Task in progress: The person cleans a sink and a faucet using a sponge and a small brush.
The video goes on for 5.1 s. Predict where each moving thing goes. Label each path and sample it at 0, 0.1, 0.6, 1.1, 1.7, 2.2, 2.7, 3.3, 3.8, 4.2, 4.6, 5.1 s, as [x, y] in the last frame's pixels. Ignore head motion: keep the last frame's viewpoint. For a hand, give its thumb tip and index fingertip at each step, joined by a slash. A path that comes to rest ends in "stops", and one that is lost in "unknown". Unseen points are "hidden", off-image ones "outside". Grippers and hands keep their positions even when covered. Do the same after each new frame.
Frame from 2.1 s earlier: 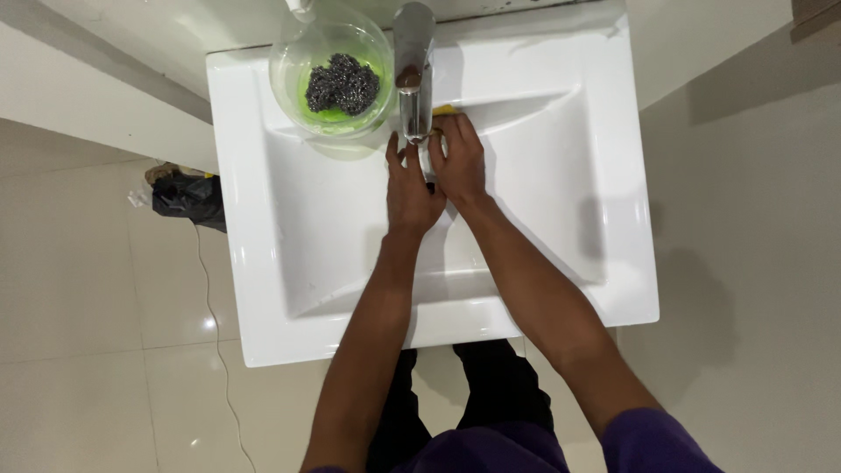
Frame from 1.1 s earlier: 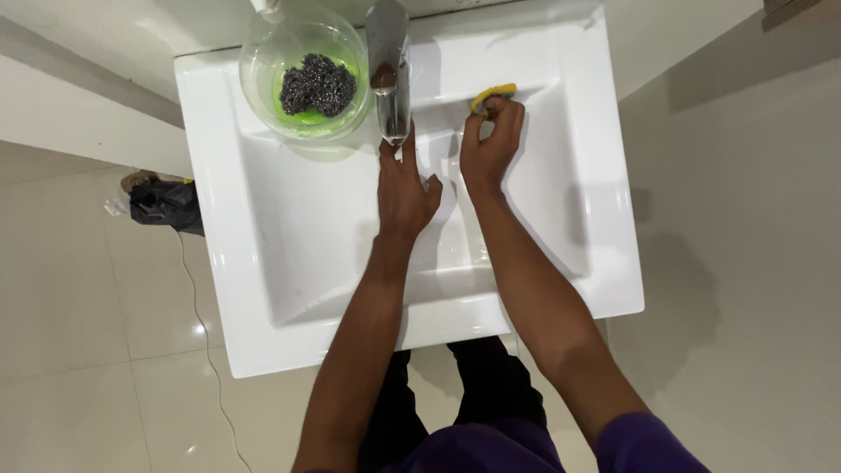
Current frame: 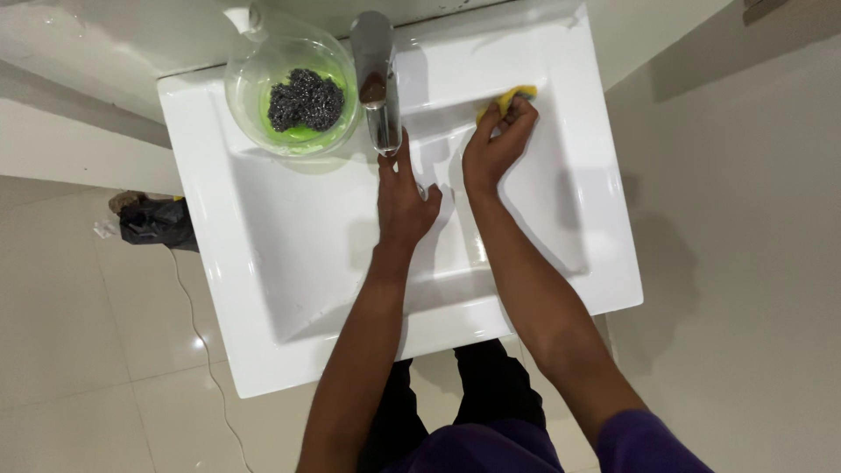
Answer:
yellow and green sponge: [510, 100] [500, 105] [468, 110] [443, 123] [475, 108] [498, 108] [522, 102] [517, 102] [512, 100] [466, 117] [484, 113] [475, 113]
right hand: [495, 107]/[511, 99] [486, 114]/[499, 104] [455, 126]/[462, 114] [433, 135]/[440, 128] [461, 122]/[468, 114] [484, 116]/[496, 108] [507, 112]/[527, 99] [499, 113]/[518, 102] [497, 107]/[509, 102] [453, 129]/[463, 122] [469, 128]/[478, 118] [463, 126]/[471, 117]

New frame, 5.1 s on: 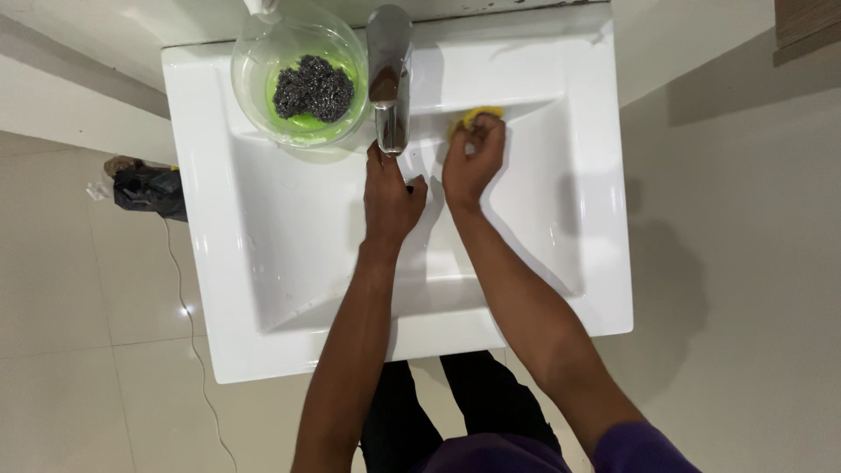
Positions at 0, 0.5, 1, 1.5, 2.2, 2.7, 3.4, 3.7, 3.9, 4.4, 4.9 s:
yellow and green sponge: [477, 117] [450, 112] [474, 112] [504, 113] [491, 116] [455, 127] [405, 154] [382, 160] [358, 162] [276, 167] [292, 142]
left hand: [418, 179]/[388, 136] [417, 181]/[388, 137] [417, 180]/[388, 136] [418, 180]/[391, 134] [419, 181]/[390, 136] [428, 184]/[395, 140] [391, 158]/[390, 151] [372, 164]/[348, 169] [378, 168]/[373, 176] [288, 167]/[275, 165] [304, 152]/[288, 135]
right hand: [464, 129]/[472, 121] [438, 128]/[444, 118] [456, 128]/[464, 119] [484, 119]/[498, 114] [471, 131]/[483, 123] [446, 135]/[456, 128] [422, 151]/[427, 139] [405, 158]/[402, 154] [391, 168]/[383, 163] [367, 181]/[368, 157] [371, 189]/[368, 153]

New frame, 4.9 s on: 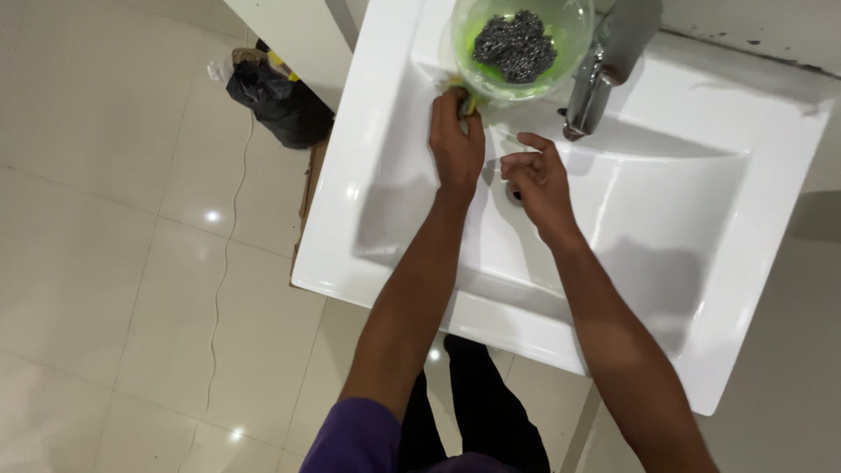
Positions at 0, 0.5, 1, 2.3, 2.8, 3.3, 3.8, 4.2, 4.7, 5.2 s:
yellow and green sponge: [463, 97] [450, 91] [510, 118] [567, 134] [606, 141] [631, 141] [610, 137] [581, 136] [562, 139] [575, 135]
left hand: [467, 111]/[463, 90] [456, 104]/[450, 84] [519, 124]/[509, 112] [562, 146]/[567, 128] [581, 165]/[610, 140] [610, 162]/[632, 139] [589, 157]/[612, 137] [565, 152]/[586, 135] [552, 146]/[550, 138] [564, 151]/[568, 133]
right hand: [509, 170]/[520, 137] [535, 156]/[549, 131] [575, 166]/[592, 140] [602, 176]/[613, 152] [603, 176]/[615, 158] [604, 174]/[617, 161] [603, 175]/[616, 157] [603, 175]/[618, 156] [601, 176]/[615, 157] [598, 175]/[611, 155]

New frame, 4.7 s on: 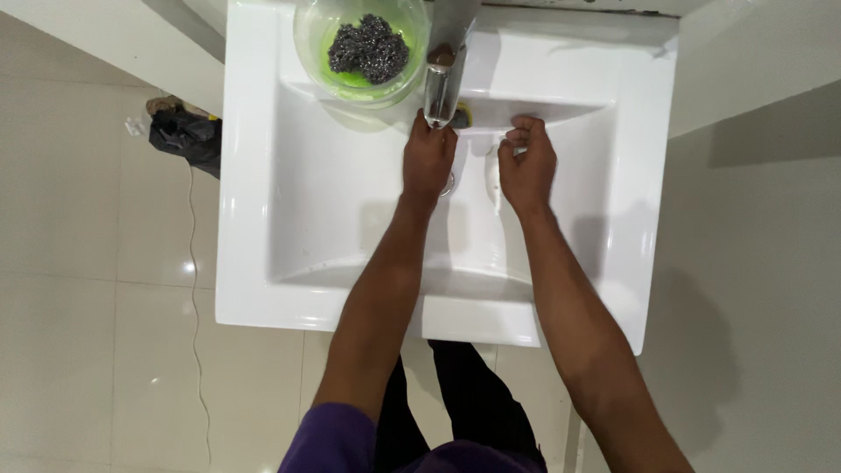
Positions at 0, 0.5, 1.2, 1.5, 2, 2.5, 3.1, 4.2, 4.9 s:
yellow and green sponge: [460, 117] [474, 110] [387, 120] [332, 105] [384, 125] [446, 135] [455, 136] [456, 123] [494, 130]
left hand: [453, 126]/[449, 119] [468, 127]/[467, 109] [388, 117]/[373, 110] [331, 111]/[316, 104] [380, 127]/[371, 127] [441, 131]/[428, 124] [447, 139]/[436, 139] [447, 125]/[431, 109] [477, 145]/[490, 130]

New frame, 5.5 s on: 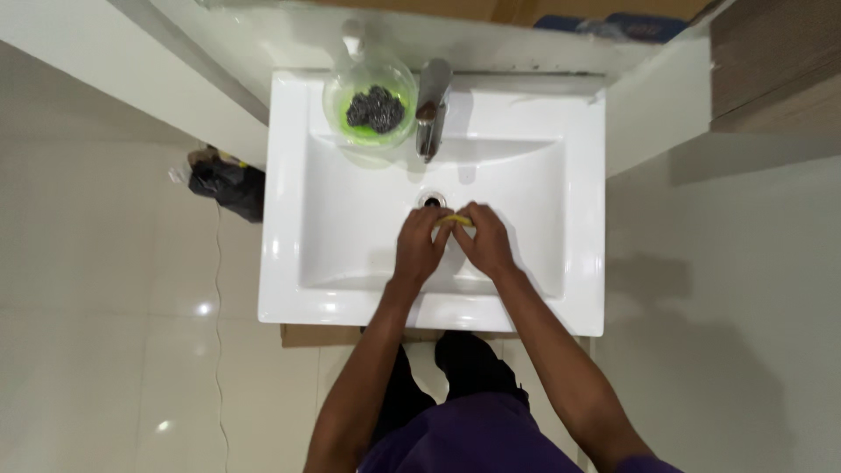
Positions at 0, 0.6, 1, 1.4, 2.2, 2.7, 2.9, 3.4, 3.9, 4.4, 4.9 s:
yellow and green sponge: [455, 219] [487, 217] [490, 114] [432, 74] [431, 48] [419, 51] [439, 43] [440, 82] [422, 87] [443, 67] [439, 42]
left hand: [450, 223]/[448, 214] [433, 239]/[430, 231] [430, 199]/[425, 191] [428, 111]/[412, 76] [425, 114]/[416, 78] [422, 109]/[408, 71] [420, 101]/[403, 62] [401, 103]/[410, 75] [402, 105]/[411, 78] [417, 104]/[409, 70] [421, 104]/[412, 70]
right hand: [455, 225]/[461, 219] [490, 222]/[490, 207] [490, 127]/[494, 100] [448, 84]/[435, 53] [439, 70]/[426, 40] [434, 69]/[416, 45] [447, 56]/[444, 37] [447, 87]/[440, 68] [425, 111]/[427, 86] [448, 71]/[444, 51] [446, 56]/[443, 36]

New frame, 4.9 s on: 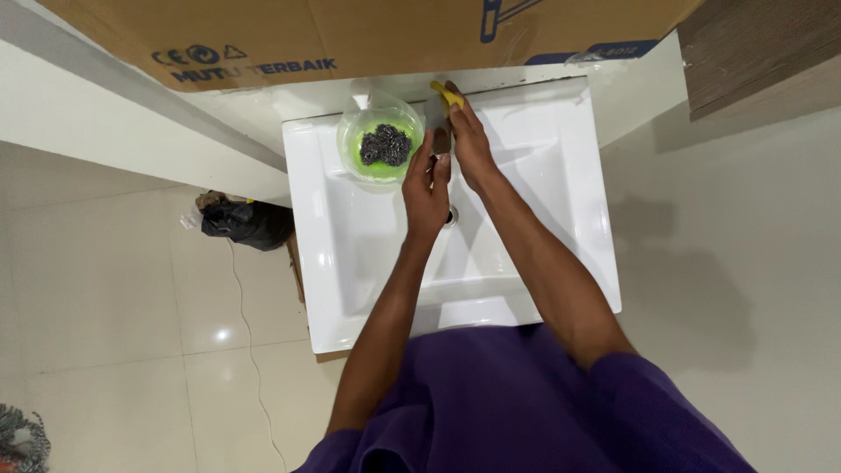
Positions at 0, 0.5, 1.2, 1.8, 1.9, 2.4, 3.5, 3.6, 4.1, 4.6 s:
yellow and green sponge: [447, 95] [435, 120] [431, 121] [437, 135] [433, 121] [432, 122] [440, 132] [444, 133] [426, 122] [426, 95]
clear plastic tub with green soap and steel scourer: [381, 141] [381, 141] [381, 141] [381, 141] [381, 141] [381, 141] [362, 143] [361, 144] [351, 139] [351, 139]
left hand: [445, 159]/[431, 130] [434, 172]/[423, 148] [453, 177]/[439, 153] [443, 184]/[434, 155] [453, 179]/[439, 144] [433, 181]/[424, 162] [352, 168]/[327, 168] [349, 166]/[325, 167] [436, 170]/[427, 157] [449, 179]/[447, 153]
right hand: [457, 107]/[448, 87] [440, 131]/[426, 113] [438, 137]/[422, 123] [448, 153]/[434, 148] [448, 140]/[435, 136] [447, 148]/[438, 145] [454, 165]/[438, 154] [457, 168]/[441, 153] [436, 137]/[425, 115] [436, 142]/[429, 123]

